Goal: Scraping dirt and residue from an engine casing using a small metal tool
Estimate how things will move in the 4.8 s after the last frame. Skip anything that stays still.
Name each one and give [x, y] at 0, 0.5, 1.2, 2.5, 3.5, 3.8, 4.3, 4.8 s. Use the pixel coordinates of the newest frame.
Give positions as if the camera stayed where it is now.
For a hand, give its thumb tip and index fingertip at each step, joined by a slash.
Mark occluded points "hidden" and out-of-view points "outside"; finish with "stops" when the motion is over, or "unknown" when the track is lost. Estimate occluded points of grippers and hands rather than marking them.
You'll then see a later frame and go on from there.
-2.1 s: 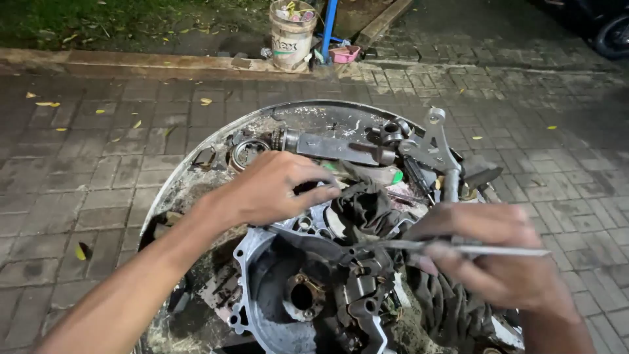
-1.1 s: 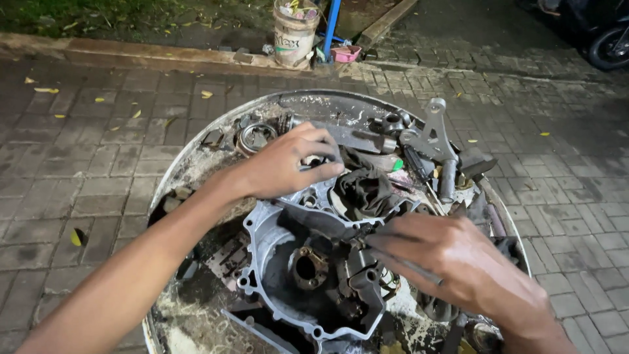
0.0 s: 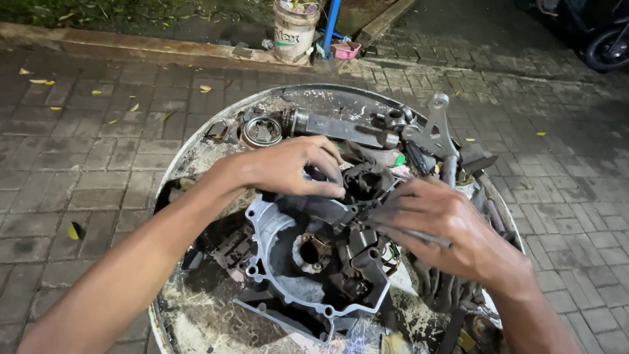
thin metal scraping tool: [408, 231] [403, 236] [351, 230] [402, 236] [394, 224] [396, 219] [405, 218] [395, 216]
left hand: [338, 196]/[337, 191] [340, 194]/[337, 188] [340, 194]/[329, 205] [367, 189]/[324, 199] [364, 184]/[325, 195] stops
right hand: [386, 231]/[370, 223] [386, 228]/[375, 219] [361, 227]/[360, 234] [378, 215]/[381, 218] [369, 218]/[369, 218] [372, 206]/[376, 210] [369, 207]/[374, 206] [365, 207]/[363, 206]

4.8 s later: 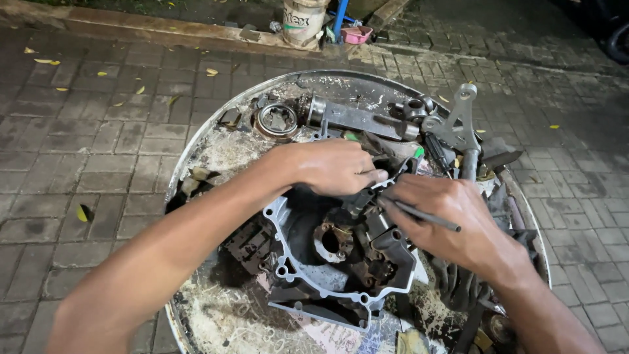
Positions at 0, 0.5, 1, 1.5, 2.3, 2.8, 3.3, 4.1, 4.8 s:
thin metal scraping tool: [420, 213] [425, 196] [429, 222] [430, 203] [421, 218] [431, 202] [427, 212] [425, 222] [421, 216]
left hand: [385, 180]/[345, 187] [359, 180]/[342, 190] [385, 179]/[344, 189] [384, 179]/[345, 190] [383, 179]/[345, 188] [375, 176]/[346, 196] [377, 173]/[347, 195] [384, 176]/[345, 183] [383, 177]/[348, 184]
right hand: [388, 203]/[385, 202] [382, 198]/[384, 184] [387, 209]/[401, 214] [384, 202]/[381, 198] [400, 197]/[393, 200] [382, 205]/[377, 204] [380, 208]/[379, 204] [406, 210]/[384, 204] [393, 218]/[384, 209]

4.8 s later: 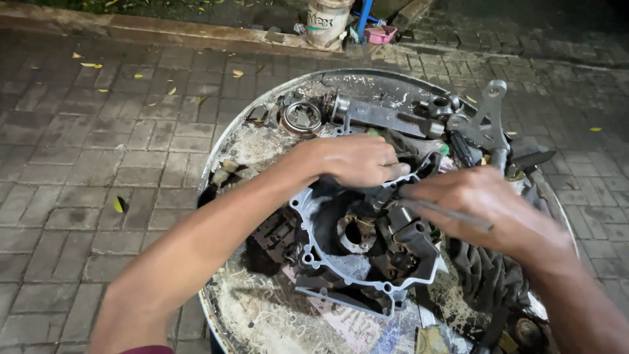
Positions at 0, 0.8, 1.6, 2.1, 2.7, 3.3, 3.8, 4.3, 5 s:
thin metal scraping tool: [444, 211] [451, 209] [444, 210] [432, 210] [444, 200] [439, 206] [444, 194] [441, 209] [446, 193]
right hand: [415, 213]/[406, 204] [415, 194]/[425, 208] [415, 192]/[423, 210] [406, 200]/[417, 216] [408, 193]/[405, 191] [406, 193]/[404, 188] [400, 192]/[395, 183] [410, 192]/[412, 197] [401, 200]/[396, 196]

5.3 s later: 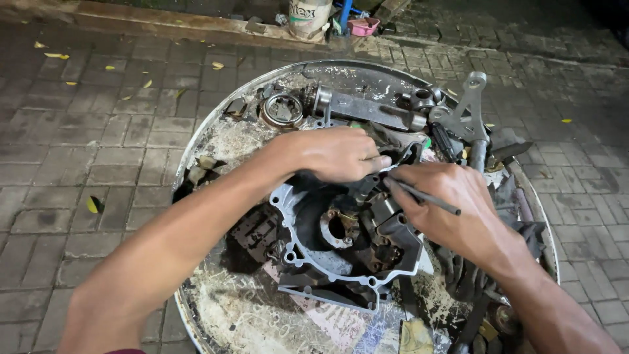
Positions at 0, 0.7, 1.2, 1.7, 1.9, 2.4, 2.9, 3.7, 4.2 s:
thin metal scraping tool: [423, 196] [428, 190] [425, 186] [423, 188] [422, 186] [429, 196] [520, 181] [498, 187] [577, 114]
left hand: [380, 165]/[349, 183] [380, 165]/[347, 184] [375, 164]/[345, 182] [377, 159]/[351, 181] [372, 164]/[352, 178] [376, 178]/[351, 194] [348, 175]/[369, 164] [390, 167]/[352, 172] [383, 108]/[361, 134]
right hand: [393, 189]/[395, 192] [380, 197]/[378, 191] [383, 190]/[380, 183] [389, 183]/[389, 179] [389, 189]/[388, 188] [390, 203]/[386, 197] [442, 163]/[467, 149] [459, 200]/[455, 194] [594, 97]/[575, 92]

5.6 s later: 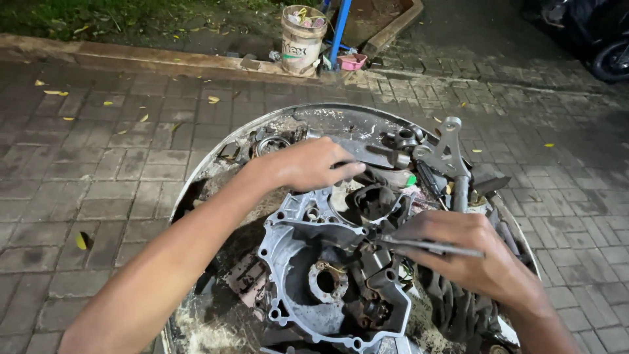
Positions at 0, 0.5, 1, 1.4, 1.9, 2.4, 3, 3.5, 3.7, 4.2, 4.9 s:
grey metal engine casing: [337, 258] [338, 259] [339, 259] [337, 259] [337, 258] [337, 259] [353, 257] stops
thin metal scraping tool: [430, 247] [420, 263] [420, 246] [415, 252] [411, 255] [415, 261] [434, 229] [421, 233] [428, 220] [427, 228] [425, 233]
left hand: [363, 171]/[346, 185] [366, 176]/[338, 191] [373, 168]/[376, 166] [371, 173]/[371, 166] [372, 170]/[372, 167] [368, 170]/[361, 181] [373, 174]/[363, 166] [375, 174]/[363, 156] [372, 174]/[359, 156] [368, 188]/[359, 162] [364, 188]/[350, 181]
right hand: [400, 257]/[391, 241] [393, 258]/[379, 246] [382, 251]/[378, 240] [387, 245]/[379, 240] [380, 246]/[373, 245] [386, 248]/[378, 249] [401, 230]/[397, 225] [389, 235]/[380, 229] [391, 233]/[383, 224] stops

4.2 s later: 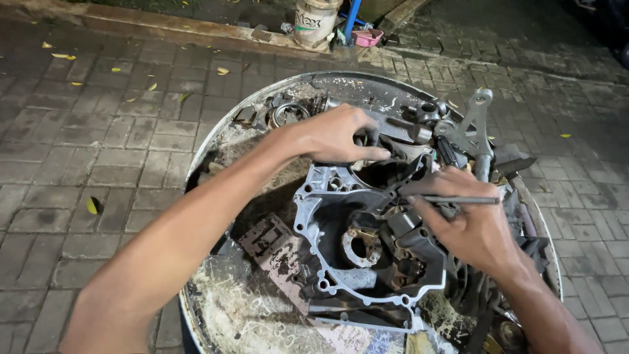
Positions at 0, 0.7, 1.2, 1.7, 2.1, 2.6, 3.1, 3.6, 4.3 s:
grey metal engine casing: [370, 227] [369, 227] [369, 227] [369, 226] [369, 226] [369, 224] [366, 224] [365, 226] [355, 222]
thin metal scraping tool: [450, 200] [448, 205] [452, 189] [447, 200] [442, 213] [479, 197] [450, 212] [458, 203] [523, 184]
left hand: [391, 157]/[379, 132] [386, 157]/[370, 151] [385, 156]/[371, 149] [383, 157]/[369, 149] [380, 161]/[366, 150] [379, 166]/[377, 130] [380, 167]/[382, 125] [379, 168]/[385, 124] [376, 168]/[385, 119]
right hand: [412, 201]/[409, 193] [414, 202]/[408, 198] [422, 193]/[416, 191] [407, 199]/[400, 196] [417, 200]/[409, 200] [432, 197]/[432, 183] [420, 202]/[423, 199] [423, 194]/[422, 188] [496, 173]/[465, 180]

